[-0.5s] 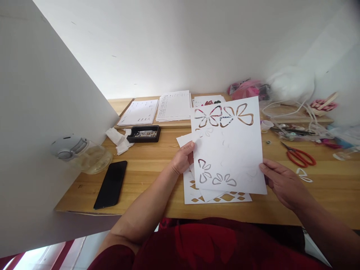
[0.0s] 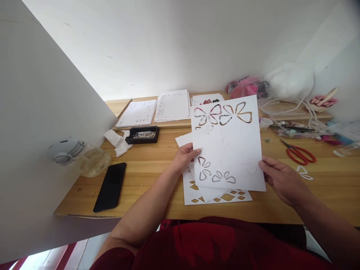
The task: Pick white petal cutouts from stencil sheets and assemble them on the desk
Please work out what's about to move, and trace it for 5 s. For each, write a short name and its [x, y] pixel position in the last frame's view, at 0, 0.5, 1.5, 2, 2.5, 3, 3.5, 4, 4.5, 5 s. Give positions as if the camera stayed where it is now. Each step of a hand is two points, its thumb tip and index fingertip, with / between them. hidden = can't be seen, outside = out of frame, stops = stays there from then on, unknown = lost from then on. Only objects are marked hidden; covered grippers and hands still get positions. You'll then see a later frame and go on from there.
white stencil sheet with butterfly petal cutouts: [227, 144] [226, 144] [231, 142] [234, 141] [234, 138] [235, 139] [239, 136] [237, 135] [233, 132] [236, 132]
left hand: [202, 150]/[202, 148] [202, 151]/[202, 148] [204, 154]/[204, 150] [207, 156]/[207, 153] [205, 154]/[206, 151] [202, 151]/[204, 146] [203, 152]/[205, 146] [207, 155]/[207, 147] [202, 152]/[200, 143] [203, 152]/[202, 144]
right hand: [255, 164]/[254, 159] [254, 164]/[254, 158] [260, 162]/[259, 158] [262, 161]/[261, 156] [264, 158]/[261, 154] [267, 158]/[262, 153] [270, 158]/[267, 153] [267, 156]/[264, 152] stops

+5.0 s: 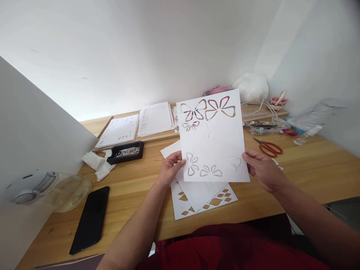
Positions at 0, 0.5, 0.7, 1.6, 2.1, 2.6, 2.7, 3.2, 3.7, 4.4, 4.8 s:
white stencil sheet with butterfly petal cutouts: [211, 138] [213, 138] [213, 137] [212, 137] [211, 137] [208, 133] [208, 133] [208, 135] [209, 135] [209, 132] [211, 129]
right hand: [239, 154]/[236, 151] [240, 155]/[239, 151] [240, 154]/[238, 149] [241, 154]/[238, 150] [242, 152]/[239, 148] [234, 157]/[232, 152] [234, 157]/[232, 152] [231, 159]/[230, 156] [231, 161]/[230, 159] [232, 166]/[232, 166] [233, 165]/[232, 165]

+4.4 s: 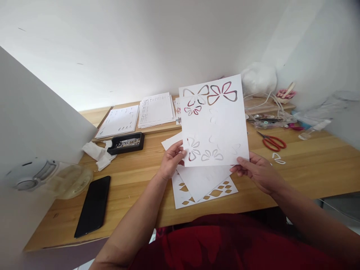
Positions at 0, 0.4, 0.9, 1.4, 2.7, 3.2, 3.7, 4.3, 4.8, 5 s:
white stencil sheet with butterfly petal cutouts: [213, 124] [216, 120] [215, 123] [212, 125] [165, 110] [108, 105] [128, 106] [162, 115] [174, 131] [175, 133]
plain white paper sheet: [199, 173] [199, 173] [199, 173] [199, 173] [199, 173] [199, 173] [199, 173] [195, 153] [192, 159] [187, 158]
left hand: [186, 152]/[185, 141] [189, 156]/[186, 140] [182, 148]/[186, 143] [185, 149]/[186, 146] [147, 132]/[146, 131] [101, 125]/[96, 124] [118, 124]/[115, 122] [154, 140]/[152, 137] [161, 143]/[158, 141] [162, 143]/[159, 141]

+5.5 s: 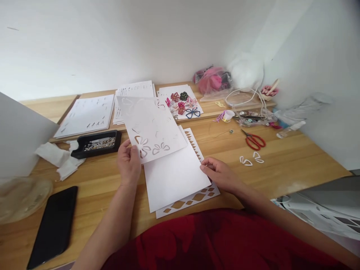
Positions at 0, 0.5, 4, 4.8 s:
white stencil sheet with butterfly petal cutouts: [151, 129] [149, 128] [183, 181] [183, 181]
plain white paper sheet: [173, 169] [175, 168] [175, 140] [169, 120]
left hand: [136, 146]/[132, 140] [137, 146]/[133, 140] [124, 179]/[143, 171] [139, 162]/[136, 152]

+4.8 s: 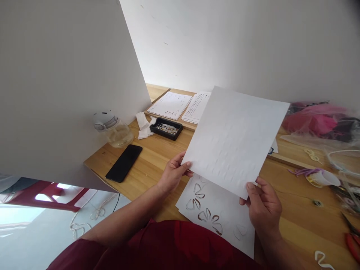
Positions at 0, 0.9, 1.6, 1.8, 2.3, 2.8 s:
plain white paper sheet: [233, 141] [244, 142] [243, 140] [242, 139] [238, 143] [239, 143]
left hand: [192, 163]/[191, 152] [197, 168]/[196, 157] [198, 166]/[195, 158] [198, 167]/[195, 157] [197, 167]/[195, 159] [196, 167]/[194, 161]
right hand: [247, 183]/[249, 177] [253, 185]/[253, 179] stops

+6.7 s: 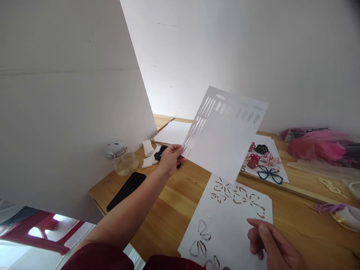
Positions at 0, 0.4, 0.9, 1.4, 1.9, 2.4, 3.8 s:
white stencil sheet with leaf and slit cutouts: [224, 133] [243, 172] [256, 180] [264, 177] [252, 181] [250, 180] [245, 182]
left hand: [185, 147]/[181, 148] [187, 195]/[182, 191] [194, 202]/[197, 190] [213, 179]/[214, 177] [211, 182]/[214, 180] [212, 183]/[212, 180] [211, 184]/[210, 182]
right hand: [259, 223]/[250, 220] [285, 240]/[271, 221] [294, 243]/[286, 230] [302, 231]/[300, 222] [288, 224]/[292, 219] [282, 221]/[288, 217] [277, 220]/[282, 216]

